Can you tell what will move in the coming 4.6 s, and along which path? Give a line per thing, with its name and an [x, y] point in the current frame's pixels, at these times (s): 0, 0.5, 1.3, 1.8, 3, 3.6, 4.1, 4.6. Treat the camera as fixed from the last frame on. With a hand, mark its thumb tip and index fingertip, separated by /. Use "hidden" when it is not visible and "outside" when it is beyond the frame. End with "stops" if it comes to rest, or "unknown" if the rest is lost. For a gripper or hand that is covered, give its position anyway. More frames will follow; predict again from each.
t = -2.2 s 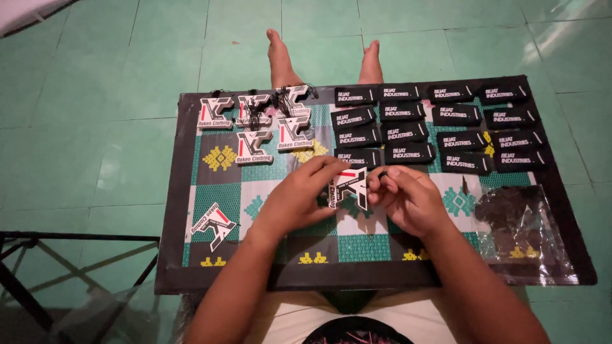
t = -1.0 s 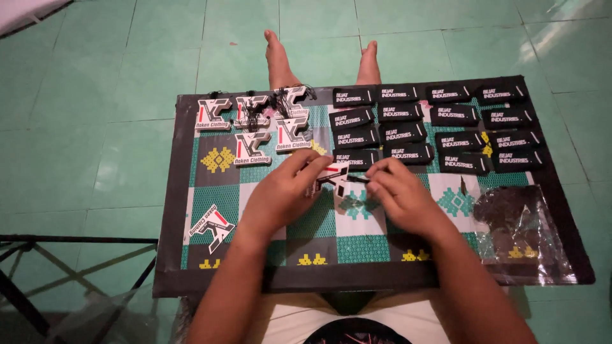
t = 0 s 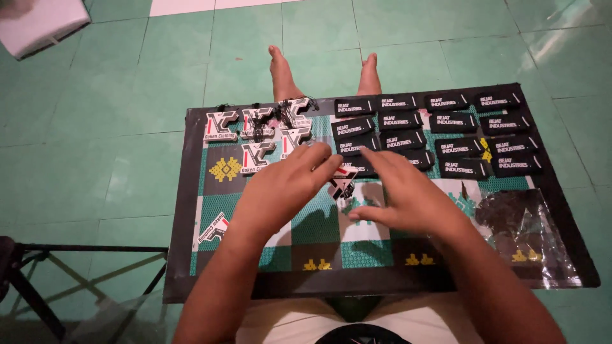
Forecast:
stack of white NC logo clothing tags: [342, 181] [334, 182] [325, 183] [323, 189] [315, 188] [316, 198] stops
left hand: [314, 167]/[329, 167] [308, 173]/[323, 170] [301, 190]/[322, 164] [302, 208]/[322, 169] [299, 212]/[317, 169] [302, 224]/[319, 176] [305, 229]/[320, 176] [308, 222]/[321, 176]
right hand: [352, 217]/[361, 151] [334, 201]/[323, 175] [343, 191]/[326, 162] [349, 196]/[342, 197] [343, 193]/[340, 197] [343, 202]/[349, 205] [342, 205]/[348, 209] [344, 198]/[349, 204]

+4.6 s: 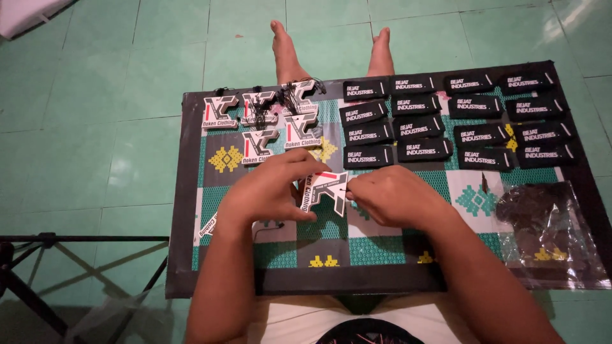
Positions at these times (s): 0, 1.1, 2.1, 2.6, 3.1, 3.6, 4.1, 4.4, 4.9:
stack of white NC logo clothing tags: [325, 191] [331, 179] [342, 168] [344, 160] [332, 170] [316, 177] [316, 181] stops
left hand: [314, 220]/[328, 169] [310, 201]/[332, 155] [338, 206]/[332, 134] [331, 166]/[333, 147] [314, 157]/[317, 135] [310, 179]/[305, 167] stops
right hand: [352, 193]/[358, 199] [355, 181]/[357, 184] [353, 166]/[349, 164] [357, 172]/[359, 159] [341, 186]/[341, 170] [330, 190]/[329, 174] [328, 194]/[329, 175] [328, 196]/[331, 179] [328, 198]/[331, 182]

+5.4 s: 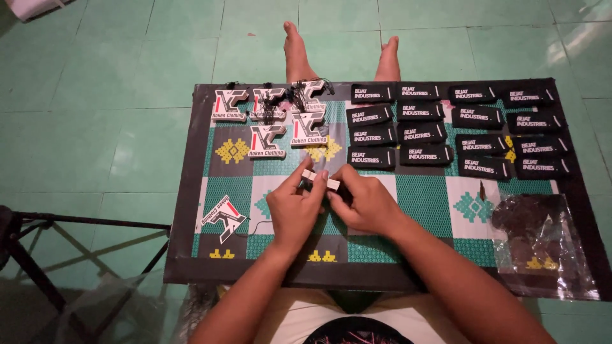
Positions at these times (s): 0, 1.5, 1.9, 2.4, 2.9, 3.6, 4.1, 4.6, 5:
stack of white NC logo clothing tags: [321, 181] [322, 181] [322, 181] [331, 182] [318, 182] [275, 189] [235, 182] [206, 170] [208, 169]
left hand: [323, 175]/[308, 158] [323, 176]/[310, 157] [323, 175]/[310, 158] [313, 183]/[315, 168] [307, 183]/[308, 176] [268, 187]/[269, 181] [228, 181]/[228, 175] [200, 168]/[204, 166] [197, 168]/[204, 166]
right hand: [332, 198]/[333, 182] [333, 203]/[336, 184] [328, 194]/[335, 184] [343, 186]/[346, 184] [335, 189]/[330, 186] [297, 197]/[300, 195] [252, 176]/[256, 188] [234, 150]/[233, 154] [238, 158]/[236, 159]

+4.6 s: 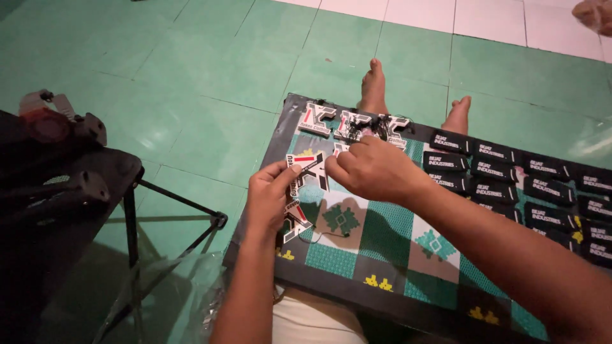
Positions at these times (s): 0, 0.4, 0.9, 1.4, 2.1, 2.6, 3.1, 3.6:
stack of white NC logo clothing tags: [306, 170] [302, 169] [301, 164] [301, 158] [318, 161] [318, 159] [319, 168] [396, 217]
left hand: [300, 167]/[301, 166] [293, 166]/[296, 166] [292, 167]/[292, 161] [293, 162]/[289, 157] [306, 172]/[313, 170] [275, 173]/[279, 141] [316, 182]/[307, 165] [394, 224]/[392, 220]
right hand: [341, 159]/[338, 162] [334, 166]/[332, 167] [321, 158]/[319, 169] [320, 147]/[323, 160] [339, 154]/[339, 164] [345, 160]/[338, 164] [342, 168]/[344, 177] [413, 215]/[416, 233]

